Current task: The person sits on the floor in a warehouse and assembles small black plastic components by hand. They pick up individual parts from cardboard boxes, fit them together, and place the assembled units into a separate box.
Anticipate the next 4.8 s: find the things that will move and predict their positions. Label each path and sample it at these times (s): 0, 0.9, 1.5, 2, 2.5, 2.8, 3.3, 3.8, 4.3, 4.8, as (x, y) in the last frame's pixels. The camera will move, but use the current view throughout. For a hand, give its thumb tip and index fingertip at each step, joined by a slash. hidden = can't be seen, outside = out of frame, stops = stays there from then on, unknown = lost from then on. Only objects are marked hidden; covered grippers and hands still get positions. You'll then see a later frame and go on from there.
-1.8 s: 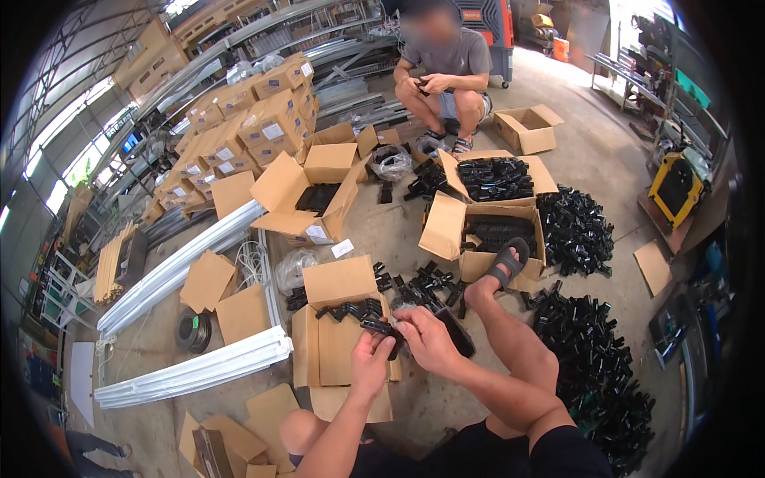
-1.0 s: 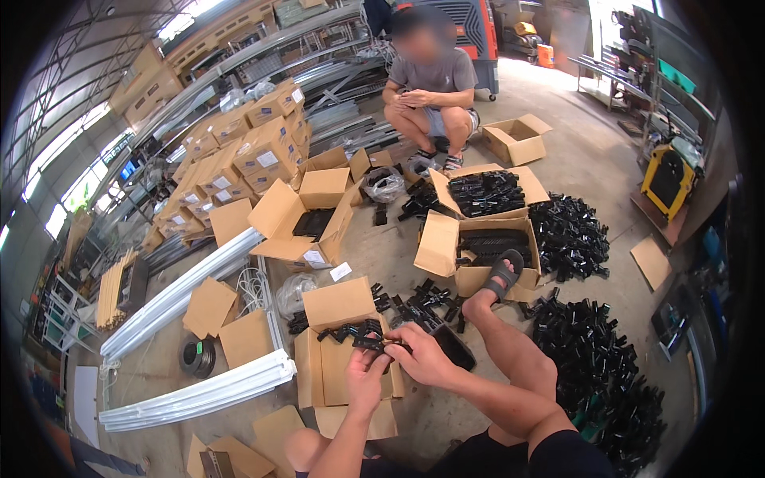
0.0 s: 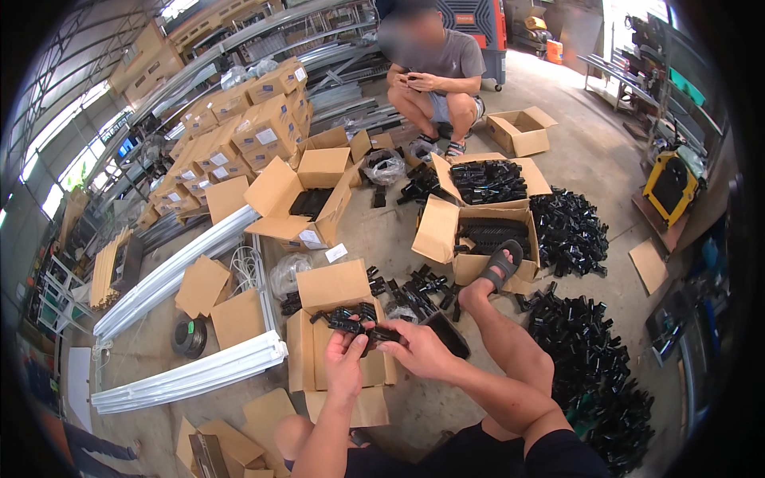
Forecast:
black T-shaped pipe connector: (368, 333) (344, 340) (354, 354) (350, 356) (361, 386) (366, 384) (376, 424) (377, 442) (357, 437) (367, 380)
left hand: (363, 337)/(357, 319) (333, 339)/(344, 334) (335, 348)/(356, 344) (331, 352)/(349, 340) (340, 383)/(362, 362) (349, 380)/(368, 360) (374, 428)/(388, 407) (374, 456)/(395, 444) (351, 431)/(374, 410) (380, 391)/(370, 366)
right hand: (383, 347)/(382, 326) (432, 317)/(439, 316) (404, 298)/(409, 298) (366, 355)/(366, 357) (373, 384)/(372, 388) (376, 385)/(376, 386) (381, 413)/(357, 385) (390, 448)/(358, 437) (372, 448)/(362, 415) (373, 390)/(359, 361)

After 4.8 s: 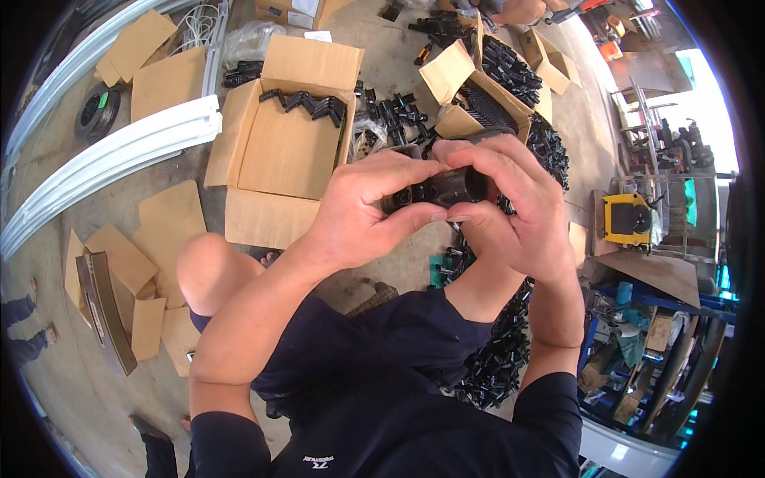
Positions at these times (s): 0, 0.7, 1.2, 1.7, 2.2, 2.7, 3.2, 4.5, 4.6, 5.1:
black T-shaped pipe connector: (438, 191) (416, 160) (367, 160) (360, 156) (359, 158) (353, 167) (352, 169) (361, 158) stops
left hand: (436, 214)/(443, 172) (404, 180)/(405, 147) (361, 145)/(372, 146) (365, 166)/(359, 153) (353, 177)/(344, 159) (347, 183)/(338, 170) (350, 184)/(343, 167) (361, 175)/(348, 159) (360, 176)/(347, 160) (353, 180)/(341, 166)
right hand: (450, 211)/(459, 158) (416, 161)/(418, 129) (391, 174)/(393, 171) (401, 140)/(400, 134) (372, 163)/(370, 152) (363, 179)/(359, 161) (366, 177)/(361, 164) (371, 165)/(371, 153) (369, 166)/(368, 155) (367, 167)/(362, 147)

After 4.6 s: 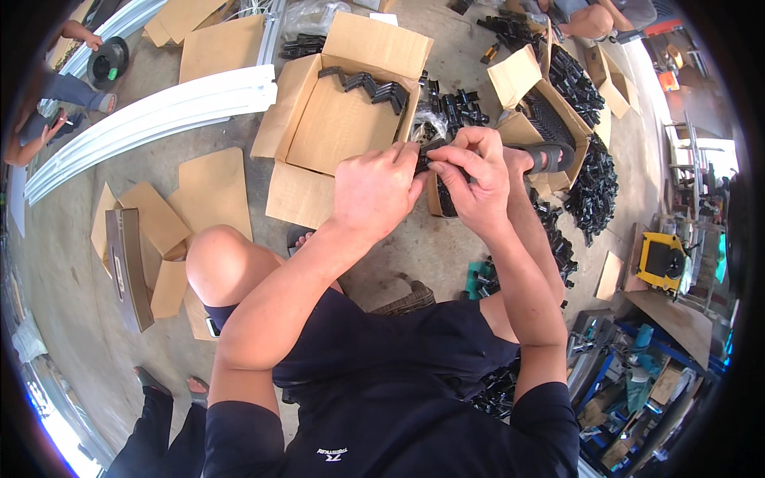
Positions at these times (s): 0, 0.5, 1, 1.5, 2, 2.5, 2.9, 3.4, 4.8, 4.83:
black T-shaped pipe connector: (426, 158) (425, 160) (425, 181) (453, 174) (450, 188) (418, 144) (415, 127) (414, 127) (407, 162) (402, 163)
left hand: (423, 175)/(412, 156) (415, 177)/(404, 160) (426, 197)/(416, 178) (450, 183)/(453, 156) (450, 175)/(447, 162) (411, 123)/(412, 116) (403, 117)/(396, 110) (408, 111)/(403, 107) (398, 135)/(392, 122) (393, 137)/(389, 126)
right hand: (434, 167)/(436, 155) (431, 167)/(431, 145) (443, 184)/(436, 154) (468, 177)/(466, 153) (483, 159)/(466, 159) (440, 165)/(441, 164) (413, 152)/(416, 151) (407, 152)/(409, 140) (556, 186)/(541, 165) (548, 180)/(533, 158)

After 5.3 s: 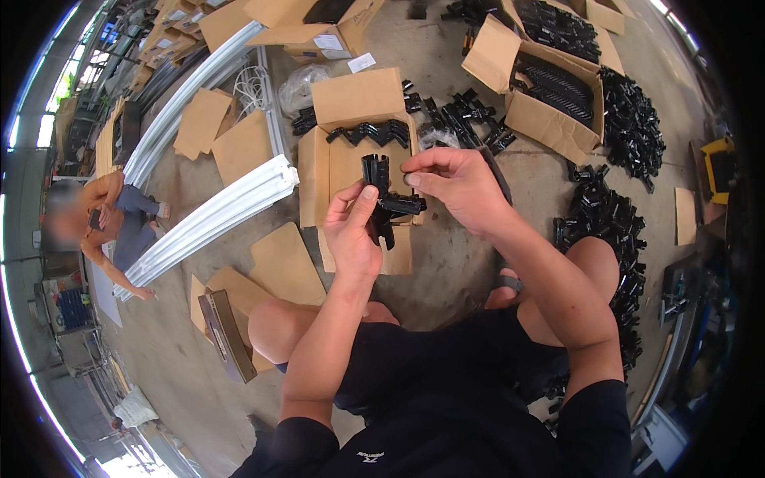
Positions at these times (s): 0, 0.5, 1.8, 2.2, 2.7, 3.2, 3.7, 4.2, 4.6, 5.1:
black T-shaped pipe connector: (384, 202) (390, 187) (394, 185) stops
left hand: (368, 191)/(364, 182) (380, 183)/(373, 173) (387, 181)/(380, 172) (388, 181)/(379, 172) (390, 183)/(380, 173) (391, 182)/(381, 173) (390, 182)/(382, 172) (388, 181)/(380, 172) stops

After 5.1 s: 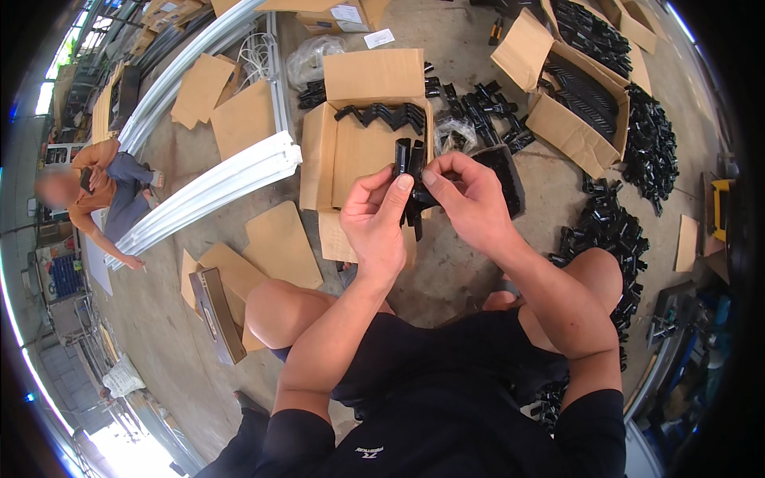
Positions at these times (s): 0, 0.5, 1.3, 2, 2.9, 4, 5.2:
black T-shaped pipe connector: (412, 184) (404, 185) (439, 176) (446, 203) (442, 202) (430, 215) (419, 213)
left hand: (404, 181)/(396, 169) (389, 170)/(387, 164) (427, 222)/(417, 159) (439, 223)/(435, 196) (443, 207)/(447, 190) (427, 231)/(416, 209) (414, 229)/(407, 215)
right hand: (430, 177)/(430, 180) (425, 186)/(423, 165) (471, 150)/(455, 154) (447, 217)/(439, 180) (463, 167)/(453, 154) (467, 171)/(463, 173) (428, 228)/(414, 215)

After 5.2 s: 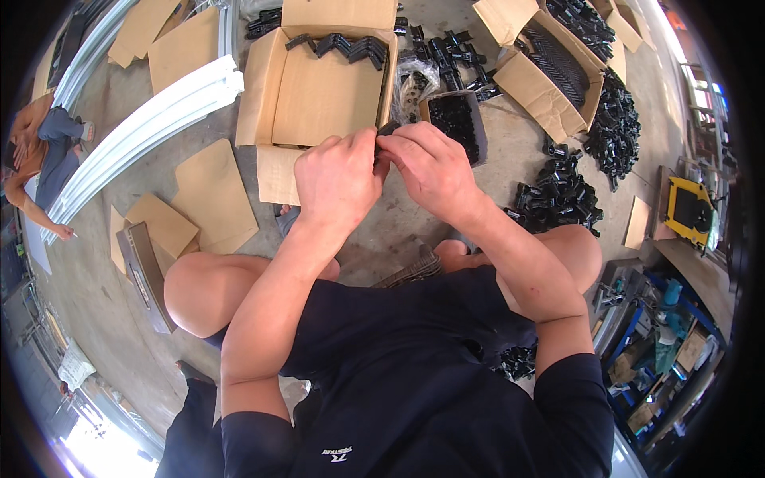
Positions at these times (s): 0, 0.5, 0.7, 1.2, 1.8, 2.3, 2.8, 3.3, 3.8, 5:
black T-shaped pipe connector: (386, 141) (384, 144) (391, 144) (392, 144) (402, 156) (370, 145) (354, 125) (364, 102) (366, 117) (407, 124)
left hand: (377, 161)/(370, 143) (386, 159)/(376, 136) (397, 161)/(382, 134) (399, 162)/(387, 121) (395, 144)/(391, 122) (341, 119)/(354, 105) (320, 107)/(327, 97) (339, 90)/(348, 75) (335, 84)/(345, 77) (395, 109)/(388, 91)
right hand: (396, 159)/(384, 140) (402, 149)/(394, 118) (411, 142)/(402, 110) (420, 141)/(410, 110) (421, 119)/(410, 111) (455, 134)/(461, 132) (413, 113)/(415, 110) (403, 106)/(395, 94) (435, 106)/(433, 99) (422, 113)/(417, 113)

